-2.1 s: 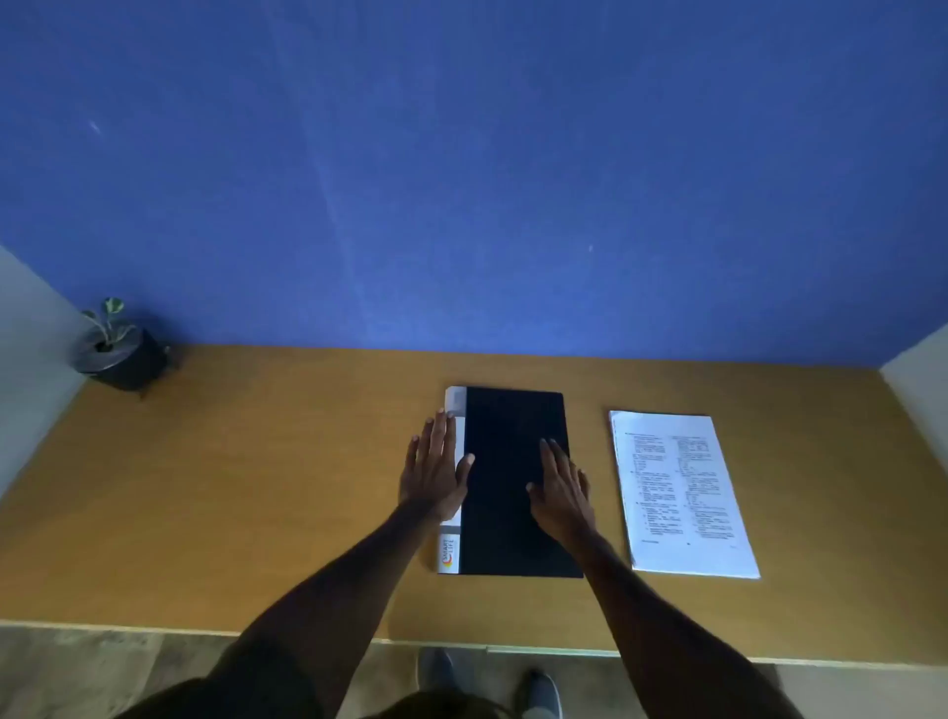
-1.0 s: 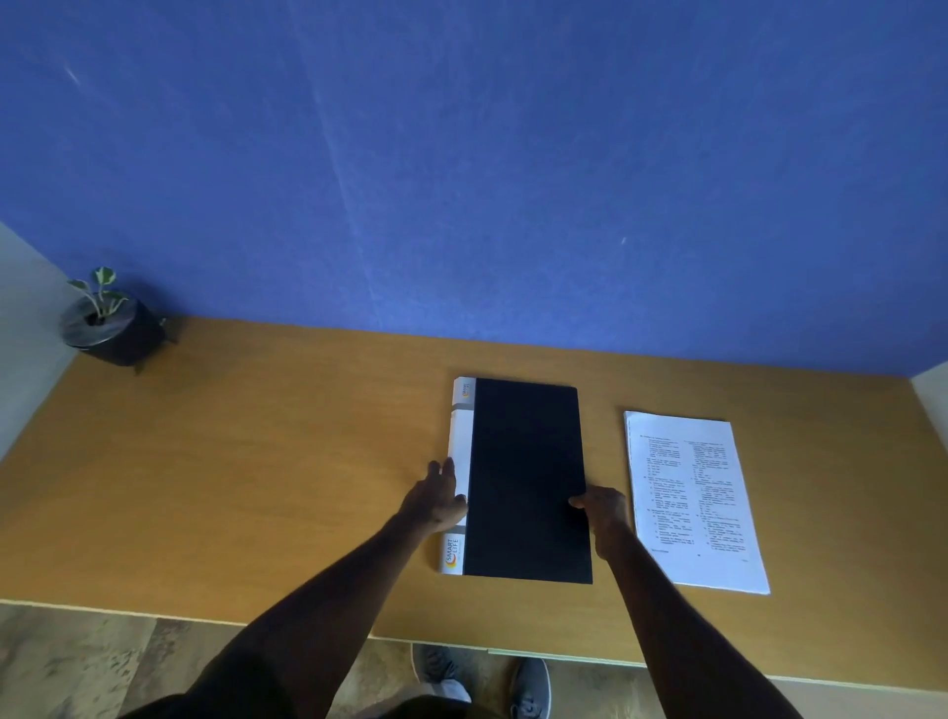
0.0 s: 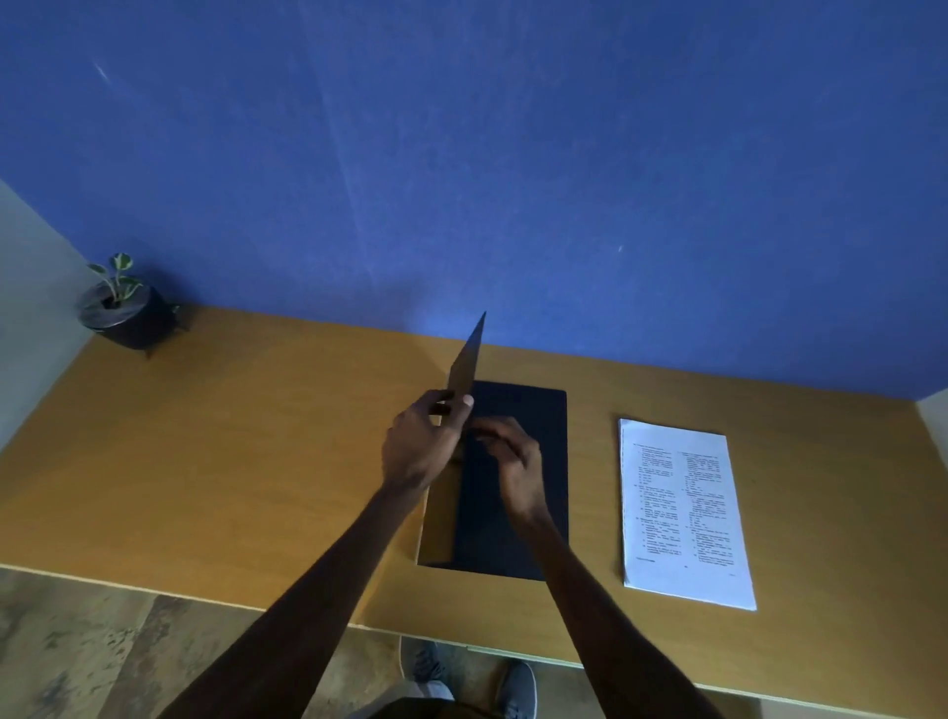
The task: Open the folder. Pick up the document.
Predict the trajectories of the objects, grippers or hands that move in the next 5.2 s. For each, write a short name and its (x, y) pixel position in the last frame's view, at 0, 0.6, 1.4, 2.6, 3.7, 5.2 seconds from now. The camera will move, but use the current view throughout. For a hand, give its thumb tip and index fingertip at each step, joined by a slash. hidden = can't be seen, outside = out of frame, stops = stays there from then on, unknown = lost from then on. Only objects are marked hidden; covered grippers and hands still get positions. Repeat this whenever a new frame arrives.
black folder with white spine: (492, 477) (433, 459) stops
left hand: (468, 395)/(457, 392) (301, 409)/(321, 387) (335, 448)/(314, 417) (449, 477)/(437, 433) (451, 445)/(461, 437) (542, 470)/(547, 434)
right hand: (493, 443)/(471, 427) (373, 500)/(380, 450) (390, 500)/(391, 452) (505, 504)/(517, 455) (505, 505)/(517, 457) (602, 527)/(619, 473)

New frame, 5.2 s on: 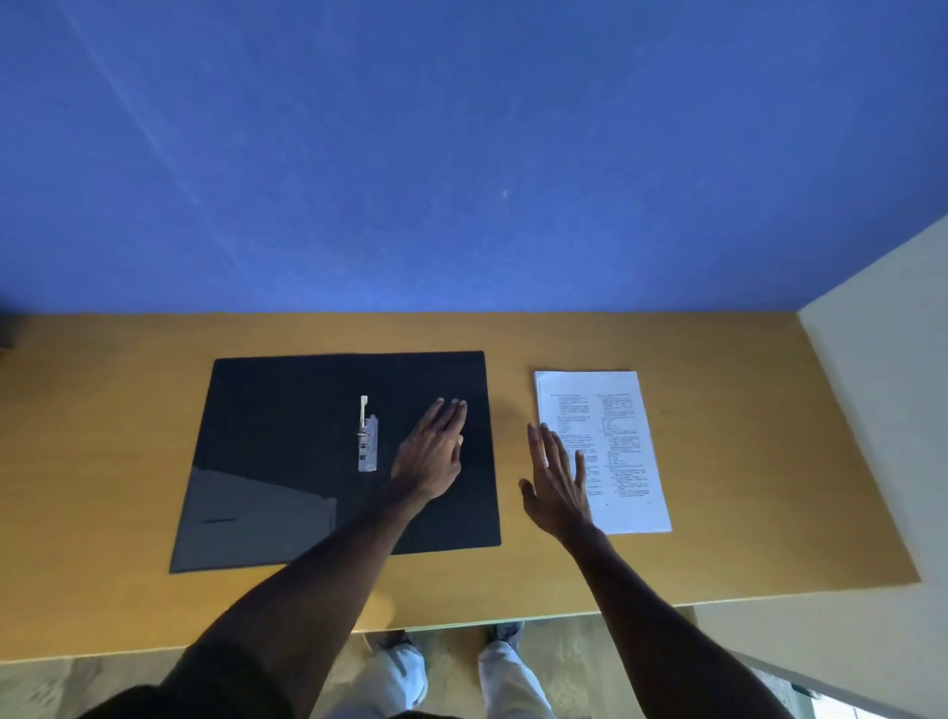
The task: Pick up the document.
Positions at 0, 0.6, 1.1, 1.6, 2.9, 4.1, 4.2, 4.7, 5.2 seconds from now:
stack of printed white pages: (600, 448) (601, 448) (601, 455) (613, 448) (626, 402) (617, 412) stops
left hand: (456, 440)/(457, 402) (569, 470)/(551, 432) (575, 478)/(556, 437) (573, 460)/(548, 420) (585, 410)/(591, 397) (545, 393)/(551, 385) (545, 390)/(552, 383) (547, 412)/(550, 403) (538, 397)/(539, 406)
right hand: (524, 483)/(534, 427) (645, 473)/(651, 449) (646, 460)/(651, 449) (652, 452)/(643, 440) (655, 435)/(647, 425) (690, 431)/(686, 416) (673, 443)/(666, 425) (657, 453)/(659, 428) (691, 424)/(685, 409)

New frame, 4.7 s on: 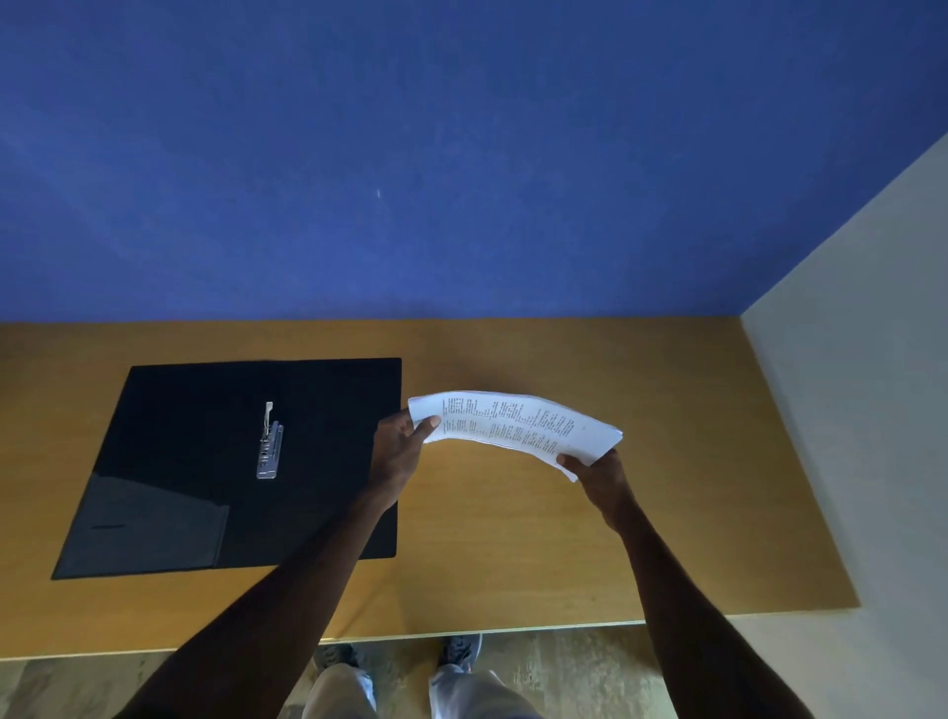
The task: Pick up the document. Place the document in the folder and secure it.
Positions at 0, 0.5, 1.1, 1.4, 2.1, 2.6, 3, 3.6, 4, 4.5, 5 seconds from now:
stack of printed white pages: (512, 422) (506, 420) (453, 438) (414, 427) (342, 457) (338, 451) (331, 452) (335, 453) (332, 453) stops
left hand: (437, 418)/(443, 409) (429, 403)/(431, 413) (384, 391)/(383, 401) (338, 385)/(314, 365) (274, 501)/(276, 494) (263, 501)/(272, 482) (258, 497)/(267, 481) (251, 496)/(261, 481) (252, 500)/(259, 483) (254, 506)/(259, 490) (265, 558)/(274, 542)
right hand: (561, 462)/(565, 436) (580, 430)/(578, 414) (464, 402)/(462, 398) (436, 398)/(437, 400) (370, 448)/(364, 449) (361, 447)/(362, 451) (355, 446)/(354, 444) (365, 449)/(392, 433) (375, 454)/(387, 435) (380, 457)/(387, 436) (347, 427)/(341, 389)

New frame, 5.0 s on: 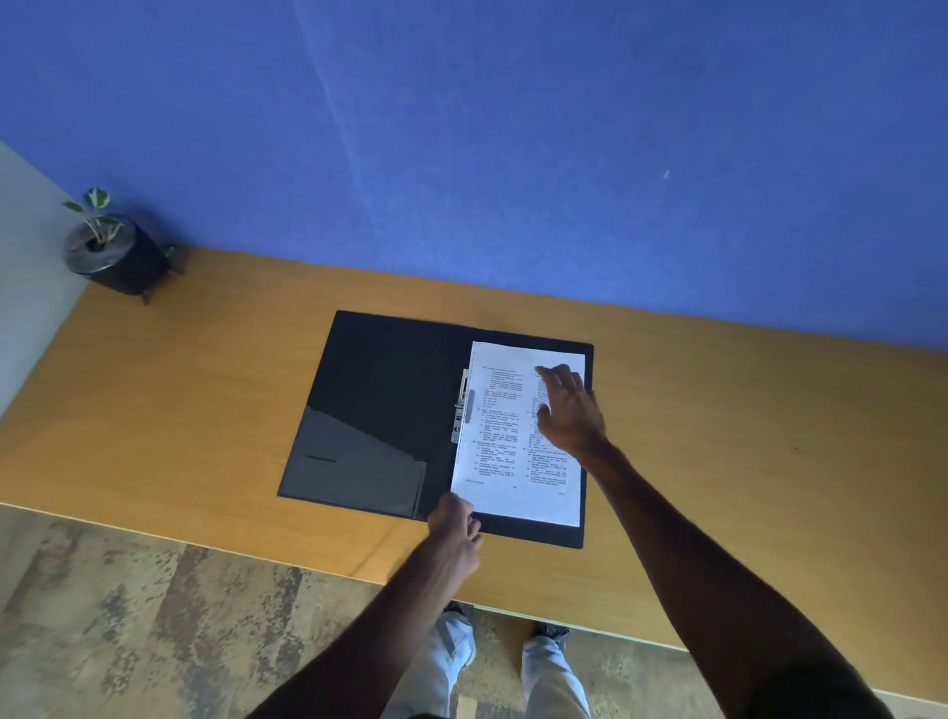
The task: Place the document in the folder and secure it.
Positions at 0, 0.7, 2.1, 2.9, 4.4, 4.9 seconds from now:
left hand: (470, 522)/(476, 508) (501, 506)/(501, 508) (444, 398)/(440, 367) (448, 388)/(469, 364) (463, 429)/(432, 390) (459, 433)/(433, 390)
right hand: (549, 409)/(544, 370) (545, 377)/(530, 350) (499, 449)/(514, 397) stops

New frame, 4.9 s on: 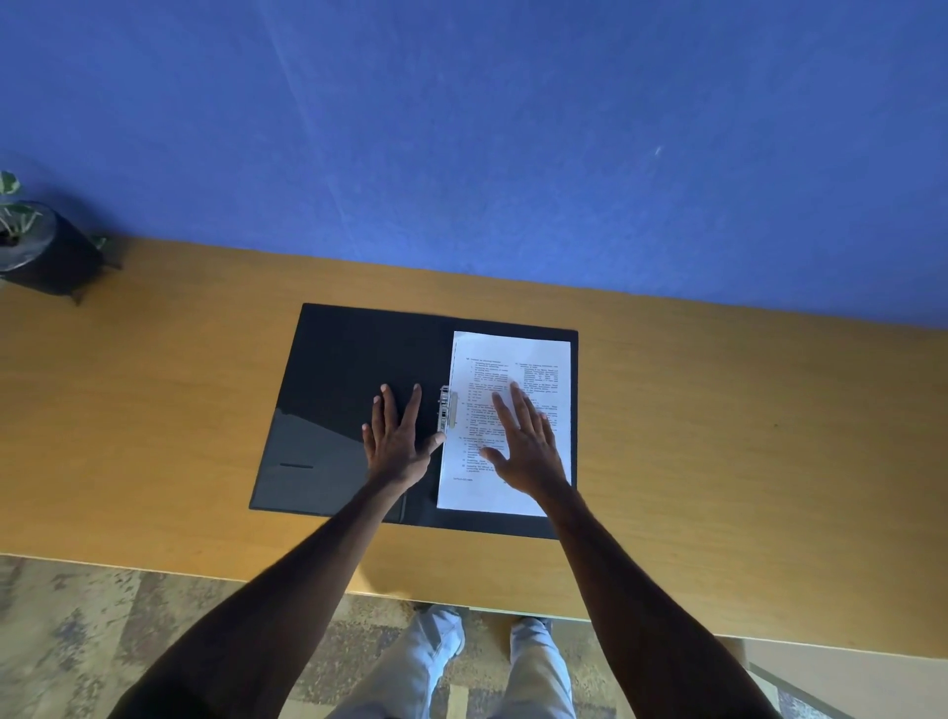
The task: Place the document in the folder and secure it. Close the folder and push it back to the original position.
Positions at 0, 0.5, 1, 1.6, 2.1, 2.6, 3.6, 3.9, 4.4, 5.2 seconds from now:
black folder with white spine: (427, 417) (427, 417) (427, 417) (421, 420) (411, 422) (465, 442) (510, 427) stops
left hand: (445, 430)/(414, 387) (374, 424)/(349, 393) (285, 428)/(273, 407) (266, 425)/(271, 417) (262, 387)/(273, 403) (373, 385)/(395, 385) (494, 465)/(486, 417) (489, 468)/(486, 418) (438, 447)/(421, 404) (462, 434)/(444, 413)
right hand: (482, 449)/(499, 392) (477, 441)/(491, 391) (369, 452)/(365, 399) (370, 456)/(368, 403) (375, 465)/(366, 402) (415, 401)/(411, 401) (547, 474)/(569, 421) (534, 480)/(551, 429) (559, 472)/(577, 437) (559, 468)/(574, 431)

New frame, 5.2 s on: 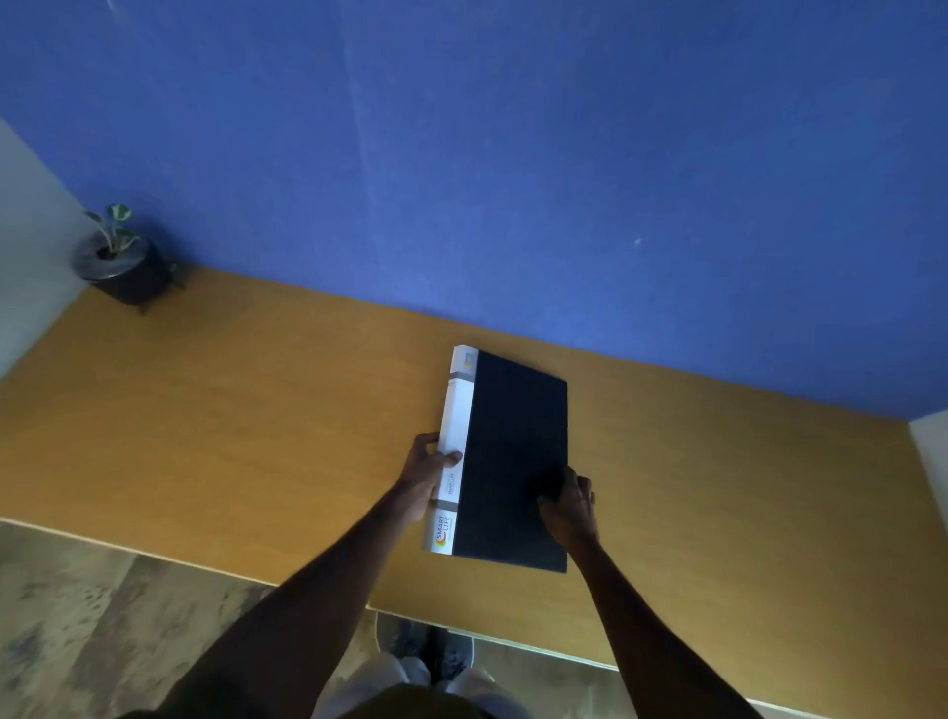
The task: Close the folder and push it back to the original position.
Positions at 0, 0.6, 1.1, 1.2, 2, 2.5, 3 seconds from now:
black folder with white spine: (502, 458) (448, 428) (331, 401) (316, 396) (302, 373) (298, 370) (295, 368)
left hand: (461, 459)/(446, 440) (394, 436)/(383, 419) (268, 399)/(274, 386) (254, 393)/(262, 378) (240, 371)/(249, 357) (238, 366)/(238, 341) (240, 370)/(237, 341)
right hand: (545, 502)/(561, 471) (515, 444)/(508, 442) (390, 416)/(394, 408) (374, 409)/(380, 401) (348, 389)/(359, 383) (346, 388)/(360, 384) (334, 394)/(354, 375)

